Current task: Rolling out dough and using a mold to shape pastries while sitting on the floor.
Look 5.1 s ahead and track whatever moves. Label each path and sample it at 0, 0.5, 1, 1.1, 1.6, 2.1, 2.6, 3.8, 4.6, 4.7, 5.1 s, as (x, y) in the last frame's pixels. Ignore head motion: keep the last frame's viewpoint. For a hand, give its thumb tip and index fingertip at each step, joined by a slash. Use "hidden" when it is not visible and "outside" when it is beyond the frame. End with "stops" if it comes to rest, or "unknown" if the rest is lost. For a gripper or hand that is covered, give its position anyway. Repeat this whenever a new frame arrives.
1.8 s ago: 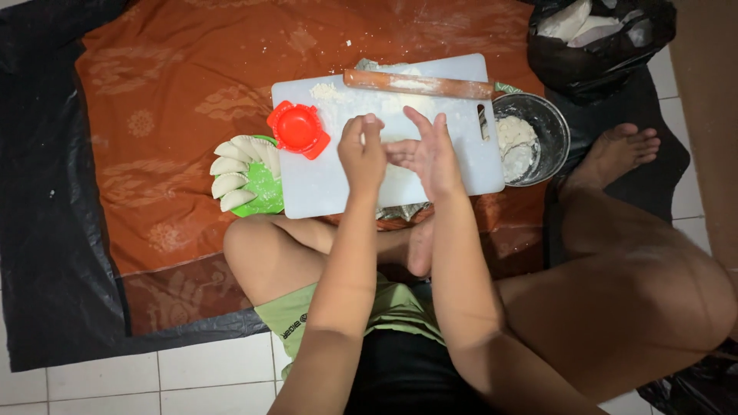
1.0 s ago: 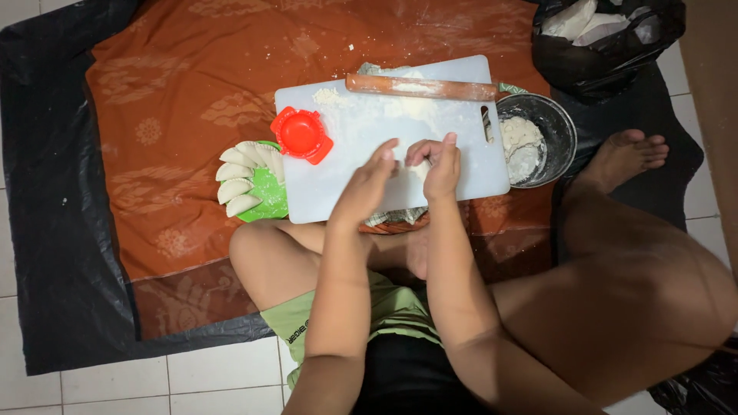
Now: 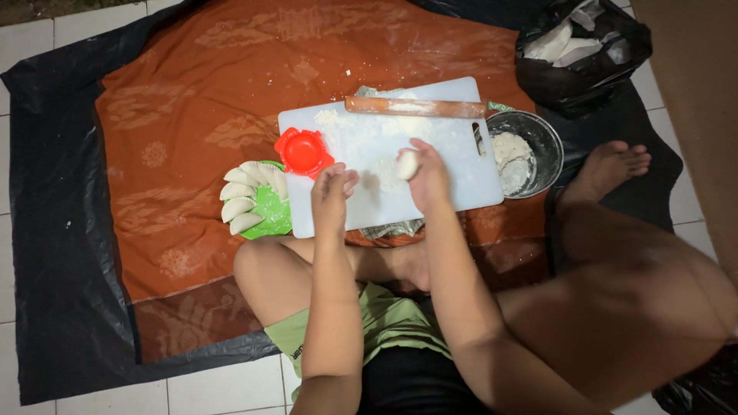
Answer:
small white dough ball: (407, 165) (417, 180) (361, 175) (366, 178) (417, 176) (402, 173) (386, 169) (389, 171) (353, 166) (363, 168) (364, 174)
left hand: (343, 173)/(344, 167) (391, 172)/(392, 159) (350, 152)/(366, 171) (353, 154)/(372, 177) (390, 160)/(391, 162) (356, 151)/(370, 156) (371, 151)/(374, 152) (366, 144)/(365, 145) (362, 154)/(360, 147) (352, 150)/(360, 159) (339, 152)/(364, 167)
right hand: (421, 153)/(415, 137) (441, 139)/(423, 154) (400, 145)/(387, 144) (397, 151)/(382, 145) (437, 145)/(413, 171) (418, 137)/(380, 147) (408, 155)/(380, 151) (407, 158)/(380, 145) (420, 133)/(396, 127) (402, 140)/(385, 132) (397, 148)/(378, 140)

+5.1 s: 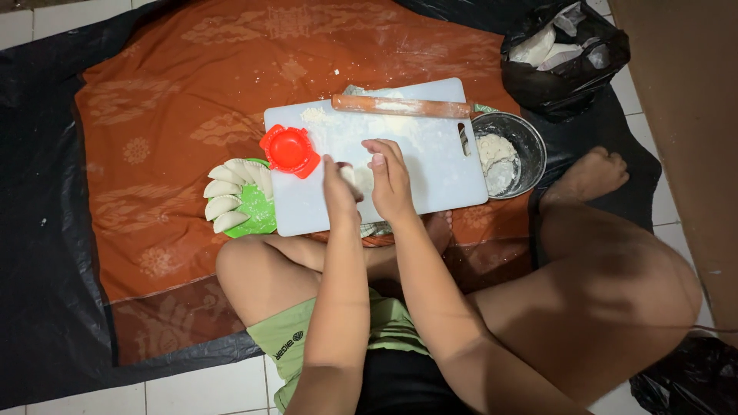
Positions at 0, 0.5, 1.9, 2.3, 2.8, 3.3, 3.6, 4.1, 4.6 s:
small white dough ball: (348, 178) (416, 178) (418, 181) (355, 176) (360, 191) (345, 179) (336, 171) (338, 188) (422, 174)
left hand: (324, 155)/(348, 170) (391, 170)/(393, 169) (358, 162)/(370, 170) (363, 167)/(366, 166) (331, 163)/(353, 169) (367, 165)/(376, 160) (345, 165)/(346, 158) (297, 170)/(343, 174) (324, 169)/(361, 160)
right hand: (381, 152)/(363, 144) (453, 139)/(431, 151) (453, 148)/(423, 171) (405, 137)/(382, 136) (376, 177)/(350, 169) (423, 147)/(401, 177) (392, 146)/(362, 140) (369, 162)/(354, 159) (414, 152)/(404, 182)

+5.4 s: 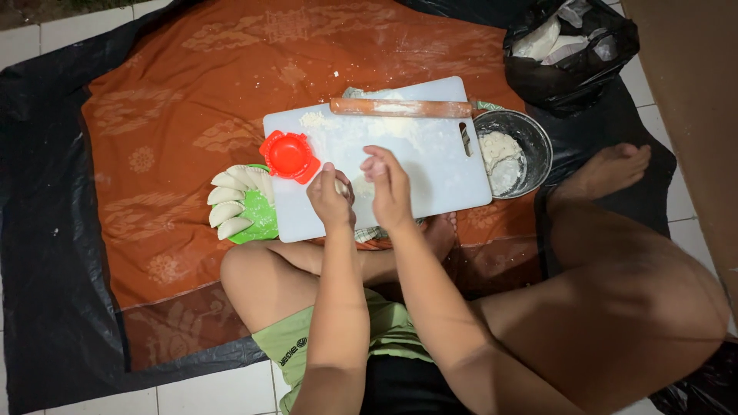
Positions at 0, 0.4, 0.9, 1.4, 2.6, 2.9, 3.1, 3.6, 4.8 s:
small white dough ball: (340, 187) (404, 175) (360, 167) (367, 179) (390, 189) (396, 191) (408, 186) (352, 185) (336, 185)
left hand: (325, 165)/(345, 183) (378, 161)/(379, 162) (371, 155)/(364, 150) (336, 151)/(352, 158) (356, 156)/(366, 167) (365, 161)/(366, 165) (374, 166)/(377, 163) (339, 161)/(345, 173) (343, 167)/(350, 171)
right hand: (380, 160)/(364, 149) (425, 149)/(401, 154) (402, 149)/(384, 145) (389, 166)/(359, 159) (391, 175)/(365, 170) (408, 169)/(390, 190) (431, 157)/(403, 185) (388, 158)/(371, 156) (379, 160)/(368, 149)

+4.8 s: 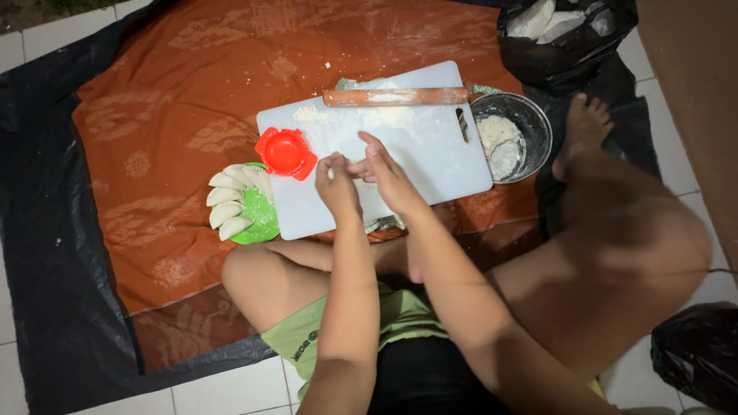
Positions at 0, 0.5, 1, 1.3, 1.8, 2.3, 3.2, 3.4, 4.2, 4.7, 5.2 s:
small white dough ball: (331, 173) (347, 171) (389, 163) (380, 164) (341, 180) (347, 181) (358, 181) (380, 178) hidden hidden (390, 176)
left hand: (337, 154)/(344, 157) (326, 156)/(348, 158) (331, 149)/(350, 149) (347, 154)/(347, 145) (319, 158)/(341, 170) (348, 154)/(368, 152) (331, 151)/(359, 168) (351, 147)/(362, 157) (338, 155)/(345, 163) (379, 149)/(369, 152) (369, 156)/(377, 147)
right hand: (372, 144)/(361, 134) (356, 165)/(337, 161) (371, 148)/(375, 151) (401, 130)/(386, 137) (366, 156)/(357, 149) (384, 151)/(383, 164) (372, 170)/(353, 155) (392, 164)/(372, 164) (394, 154)/(360, 147) (386, 158)/(370, 161) (419, 146)/(386, 157)

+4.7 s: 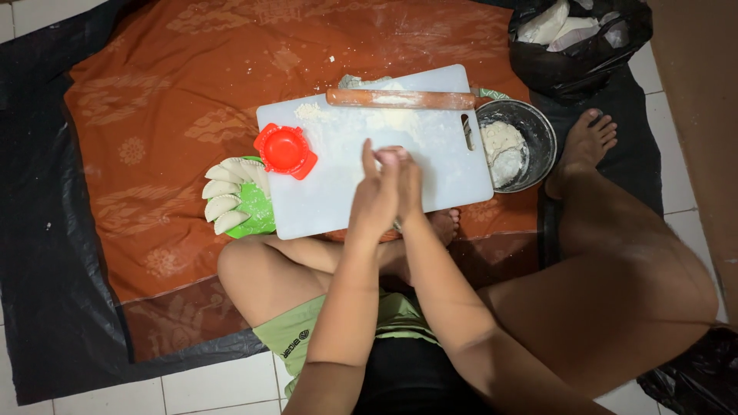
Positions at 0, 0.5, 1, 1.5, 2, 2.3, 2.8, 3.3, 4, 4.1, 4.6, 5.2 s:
small white dough ball: hidden (391, 173) (328, 178) (405, 168) (341, 162) (346, 178) (409, 166) hidden hidden hidden (356, 167) (400, 158)
left hand: (382, 147)/(371, 148) (370, 153)/(379, 143) (308, 154)/(329, 169) (371, 153)/(347, 147) (349, 155)/(349, 149) (322, 153)/(339, 161) (385, 161)/(374, 154) (330, 151)/(344, 161) (362, 160)/(376, 158) (346, 157)/(367, 151) (332, 143)/(359, 159) (359, 148)/(383, 135)
right hand: (387, 154)/(371, 156) (422, 143)/(388, 152) (382, 157)/(351, 149) (417, 139)/(401, 166) (383, 143)/(365, 130) (394, 143)/(373, 141) (418, 141)/(409, 154) (382, 150)/(371, 136) (418, 141)/(406, 176) (418, 138)/(410, 175) (395, 144)/(381, 135) (423, 140)/(393, 146)

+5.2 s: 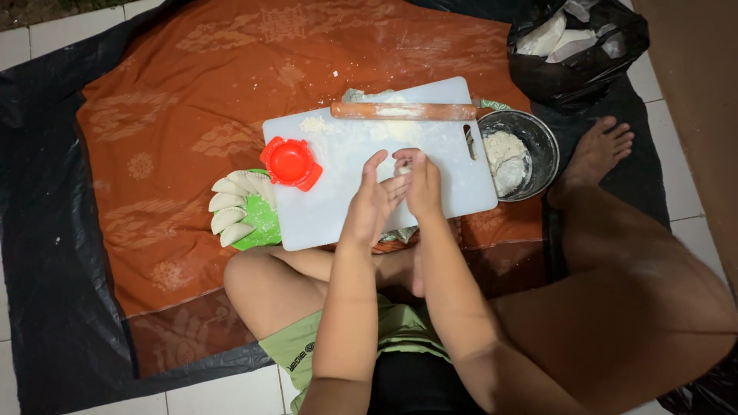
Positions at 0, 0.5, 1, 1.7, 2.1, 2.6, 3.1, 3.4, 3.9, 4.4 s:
small white dough ball: (402, 169) (419, 188) (356, 179) (390, 183) (394, 177) (350, 183) (401, 186) (379, 187) (341, 190) hidden
left hand: (363, 159)/(385, 147) (396, 184)/(400, 175) (364, 170)/(366, 167) (364, 158)/(378, 160) (380, 166)/(381, 155) (334, 159)/(353, 174) (359, 170)/(371, 167) (356, 168)/(358, 153) (320, 163)/(340, 177) (345, 169)/(354, 158)
right hand: (424, 152)/(395, 159) (452, 153)/(424, 161) (411, 148)/(387, 142) (398, 162)/(386, 178) (426, 148)/(394, 158) (385, 164)/(364, 150) (413, 156)/(399, 185) (394, 156)/(377, 155) (365, 176)/(351, 152) (375, 157)/(361, 175)

